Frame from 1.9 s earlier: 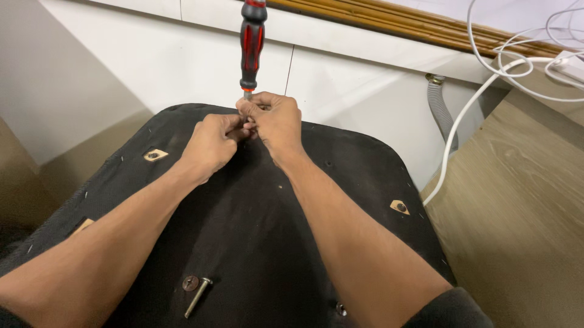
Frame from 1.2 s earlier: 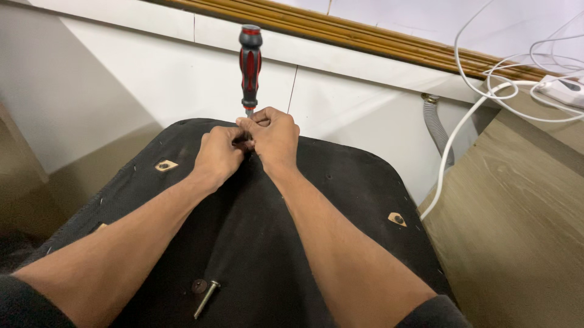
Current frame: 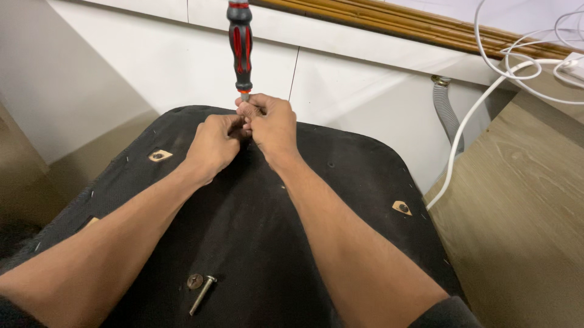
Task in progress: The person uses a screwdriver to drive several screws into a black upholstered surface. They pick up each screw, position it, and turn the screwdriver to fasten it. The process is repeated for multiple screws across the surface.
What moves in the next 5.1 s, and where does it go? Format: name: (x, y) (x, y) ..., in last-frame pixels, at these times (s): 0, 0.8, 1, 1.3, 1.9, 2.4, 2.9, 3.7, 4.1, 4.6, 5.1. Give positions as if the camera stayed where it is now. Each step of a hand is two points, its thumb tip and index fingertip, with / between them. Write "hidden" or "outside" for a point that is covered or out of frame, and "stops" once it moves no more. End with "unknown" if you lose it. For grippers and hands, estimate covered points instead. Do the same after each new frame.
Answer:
right hand: (238, 102)/(235, 101) (239, 102)/(236, 103) (239, 105)/(243, 111) (241, 102)/(236, 100) (240, 104)/(246, 109) (240, 106)/(245, 112) (239, 102)/(242, 118) (240, 107)/(244, 112) (240, 106)/(245, 111) (244, 103)/(245, 115) (245, 102)/(241, 107)

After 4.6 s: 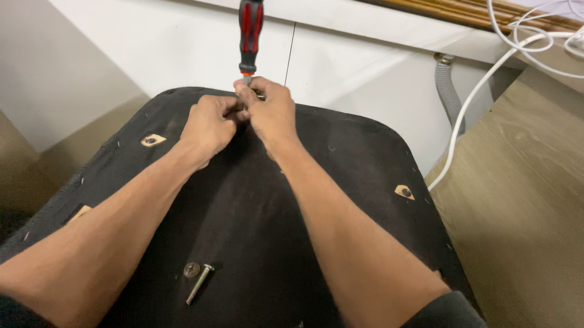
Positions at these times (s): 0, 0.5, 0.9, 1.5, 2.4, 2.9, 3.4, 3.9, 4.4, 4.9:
right hand: (237, 86)/(238, 98) (238, 85)/(233, 90) (235, 88)/(236, 89) (236, 87)/(233, 84) (233, 86)/(238, 87) (233, 87)/(236, 90) (234, 93)/(240, 95) (245, 70)/(235, 77) (233, 73)/(240, 75) (237, 71)/(235, 71)

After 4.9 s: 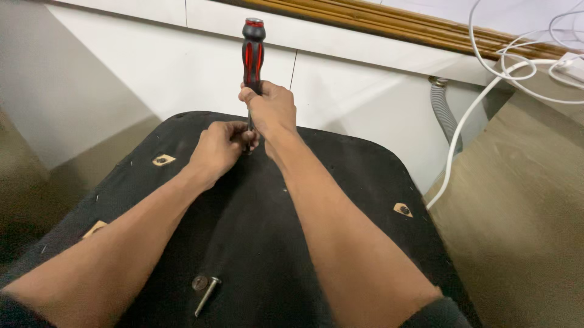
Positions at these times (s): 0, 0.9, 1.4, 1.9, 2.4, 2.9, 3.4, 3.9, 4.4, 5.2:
red and black screwdriver: (252, 89) (252, 89) (319, 89) (283, 164) (283, 172) (288, 172) (287, 172) (286, 173) (261, 185) (247, 219)
black screw: hidden hidden outside outside outside (280, 303) (275, 275) (269, 263) (230, 158) (310, 161)
black screw: hidden hidden outside outside outside (281, 311) (278, 282) (270, 277) (262, 272) (262, 272)
left hand: (247, 135)/(253, 141) (249, 134)/(254, 138) (245, 141)/(249, 140) (218, 228)/(221, 229) (219, 281)/(207, 275) outside/(281, 325) (281, 295)/(275, 280) (265, 277)/(265, 269) (231, 165)/(240, 164) (291, 187)/(286, 179)
right hand: (244, 93)/(243, 93) (240, 90)/(244, 96) (314, 71)/(305, 80) (274, 143)/(275, 157) (273, 149)/(274, 164) (278, 148)/(277, 162) (278, 148)/(276, 162) (275, 150)/(276, 163) (249, 192)/(256, 193) (315, 152)/(311, 150)

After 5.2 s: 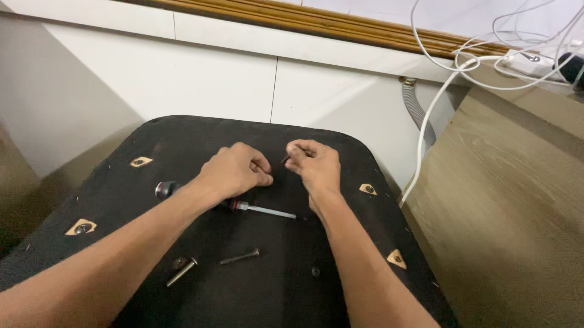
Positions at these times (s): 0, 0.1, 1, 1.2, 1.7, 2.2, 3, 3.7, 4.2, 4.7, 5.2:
black screw: (287, 157) (308, 152) (307, 145) (308, 149) stops
left hand: (269, 179)/(265, 173) (278, 185)/(272, 179) (288, 187)/(285, 175) (289, 187)/(286, 175) (288, 188)/(285, 176) (288, 187)/(286, 175) (287, 188)/(284, 177) (287, 187)/(285, 177) (285, 185)/(283, 179) stops
right hand: (291, 146)/(288, 145) (307, 144)/(306, 141) (297, 149)/(308, 146) (297, 150)/(301, 150) (298, 152)/(312, 159) (297, 156)/(310, 162) (293, 157)/(310, 162) (296, 157)/(310, 162) (291, 157)/(305, 158) (297, 156)/(309, 162) (293, 155)/(305, 156)

